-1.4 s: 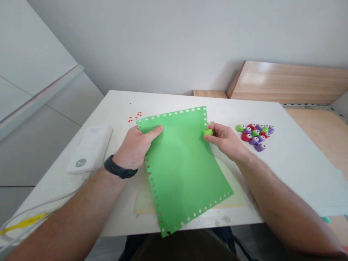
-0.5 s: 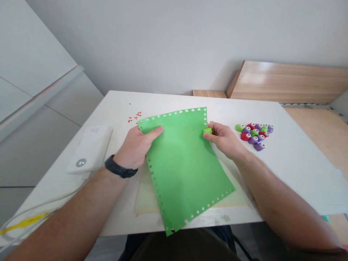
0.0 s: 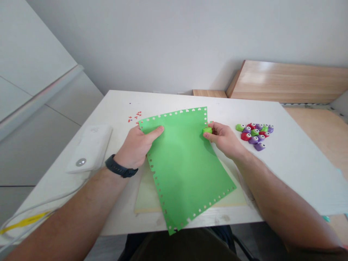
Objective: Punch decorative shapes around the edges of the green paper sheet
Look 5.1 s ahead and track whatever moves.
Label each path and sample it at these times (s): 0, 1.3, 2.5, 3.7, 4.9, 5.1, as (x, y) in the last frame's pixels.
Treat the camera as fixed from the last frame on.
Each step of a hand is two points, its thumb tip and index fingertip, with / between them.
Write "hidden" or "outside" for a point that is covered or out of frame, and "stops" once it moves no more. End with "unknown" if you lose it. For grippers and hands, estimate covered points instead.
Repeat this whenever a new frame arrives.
small green craft punch: (207, 131) (212, 127) (217, 122) (210, 130) (209, 135) (209, 135)
right hand: (203, 135)/(204, 131) (208, 129)/(208, 126) (211, 123)/(212, 122) (207, 133)/(206, 133) (207, 139)/(205, 136) (207, 139)/(205, 136)

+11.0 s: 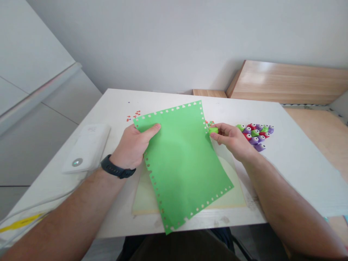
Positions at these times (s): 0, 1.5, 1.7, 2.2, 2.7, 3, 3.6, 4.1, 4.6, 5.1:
small green craft punch: (213, 131) (218, 125) (218, 125) (215, 125) (212, 128) (211, 130) (211, 132) (209, 134) stops
right hand: (210, 135)/(209, 131) (215, 129)/(218, 120) (215, 129)/(217, 119) (213, 129)/(215, 121) (211, 131)/(212, 126) (211, 132)/(211, 128) (210, 133)/(210, 129) (208, 136)/(208, 131) stops

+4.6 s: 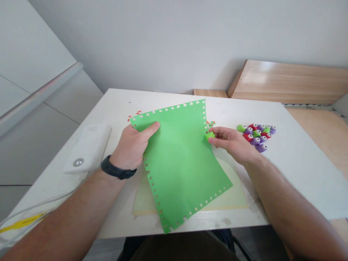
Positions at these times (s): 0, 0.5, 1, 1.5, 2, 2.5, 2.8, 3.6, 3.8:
green paper sheet with punched edges: (179, 162) (179, 161) (183, 155) (186, 151) (180, 151) stops
small green craft punch: (210, 136) (211, 135) (215, 131) (216, 129) (212, 131) stops
left hand: (163, 124)/(161, 119) (164, 126)/(162, 118) (169, 129)/(169, 120) (174, 131)/(174, 124) (171, 129)/(169, 120) (173, 131)/(168, 121) (172, 132)/(169, 123) stops
right hand: (208, 140)/(207, 134) (208, 139)/(208, 134) (212, 133)/(211, 128) (213, 130)/(213, 126) (211, 134)/(210, 128) (210, 136)/(208, 131) stops

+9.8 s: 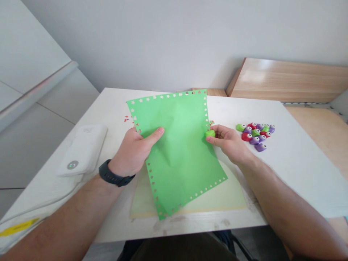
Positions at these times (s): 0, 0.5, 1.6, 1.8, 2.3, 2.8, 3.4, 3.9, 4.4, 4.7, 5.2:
green paper sheet with punched edges: (177, 151) (178, 150) (178, 148) (177, 148) (176, 149) (176, 149) (176, 150) (177, 151) (178, 152) (178, 153) (186, 163)
small green craft punch: (210, 134) (210, 134) (211, 131) (213, 130) (217, 126) (220, 127) (222, 124) (232, 125) (233, 129) (234, 129) (238, 129)
right hand: (205, 138)/(207, 133) (205, 138)/(207, 133) (207, 136)/(208, 130) (209, 135)/(209, 129) (214, 133)/(212, 122) (219, 132)/(219, 122) (219, 128)/(221, 122) (231, 127)/(230, 121) (235, 133)/(230, 128) (235, 130)/(232, 123) (239, 130)/(237, 123)

